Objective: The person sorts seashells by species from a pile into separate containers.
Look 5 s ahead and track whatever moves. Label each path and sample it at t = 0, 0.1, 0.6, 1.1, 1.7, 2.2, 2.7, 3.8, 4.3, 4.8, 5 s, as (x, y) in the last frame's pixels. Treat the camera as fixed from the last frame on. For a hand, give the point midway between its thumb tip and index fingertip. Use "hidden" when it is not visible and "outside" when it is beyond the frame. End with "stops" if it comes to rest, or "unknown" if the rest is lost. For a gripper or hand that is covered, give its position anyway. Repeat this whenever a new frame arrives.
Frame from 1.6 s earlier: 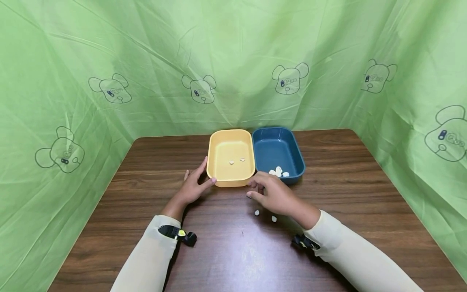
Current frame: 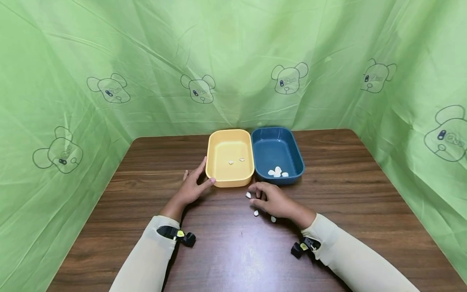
small white seashell: (248, 195) (248, 195) (248, 195) (248, 195) (249, 195) (248, 196) (248, 196) (242, 189) (244, 170) (241, 166) (241, 165)
right hand: (249, 198) (249, 196) (248, 196) (247, 197) (246, 198) (246, 200) (245, 200) (240, 192) (241, 172) (240, 168) (239, 167)

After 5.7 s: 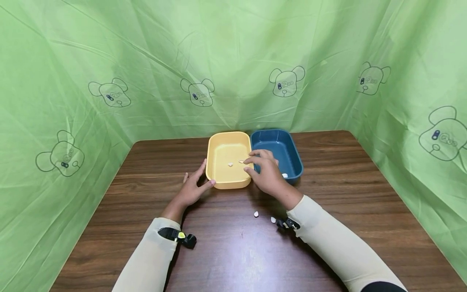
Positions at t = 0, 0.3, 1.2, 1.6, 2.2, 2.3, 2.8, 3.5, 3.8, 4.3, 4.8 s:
right hand: (243, 167) (246, 171) (258, 193) (270, 204) (272, 212) (271, 214) (272, 219) (272, 223) (273, 223) (272, 221) (272, 217)

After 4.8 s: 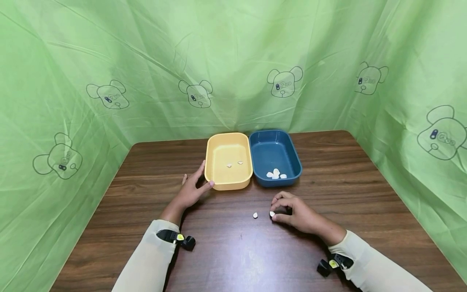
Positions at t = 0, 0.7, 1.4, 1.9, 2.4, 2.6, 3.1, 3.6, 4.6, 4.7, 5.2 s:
small white seashell: (272, 213) (272, 209) (269, 203) (262, 193) (255, 178) (251, 172) (245, 164) hidden hidden hidden hidden
right hand: (271, 218) (271, 214) (268, 207) (261, 197) (252, 180) (249, 174) (243, 165) (242, 157) (246, 163) (246, 165) (250, 173)

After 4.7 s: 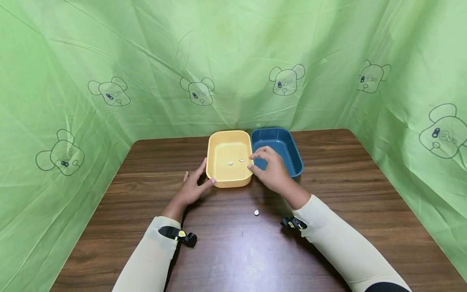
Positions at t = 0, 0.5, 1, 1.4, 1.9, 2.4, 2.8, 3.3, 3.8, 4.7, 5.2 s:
right hand: (248, 163) (252, 171) (257, 185) (262, 195) (261, 206) (258, 210) (256, 214) (257, 214) (256, 216) (257, 218) (257, 214)

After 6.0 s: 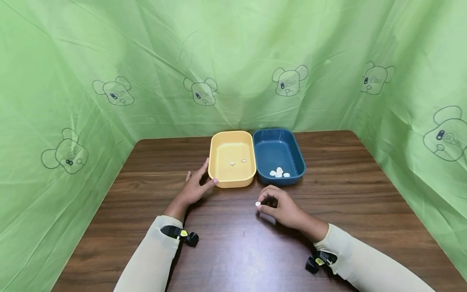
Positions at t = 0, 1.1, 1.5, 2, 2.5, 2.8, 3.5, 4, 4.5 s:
small white seashell: (258, 204) (255, 166) (251, 157) (246, 150) (246, 163) (246, 171) stops
left hand: (210, 168) (210, 168) (211, 168) (210, 168) (211, 168) (211, 168) (208, 168) (199, 166) (194, 167)
right hand: (257, 207) (254, 168) (250, 157) (245, 151) (245, 148) (250, 147) (272, 156) (289, 160) (303, 167)

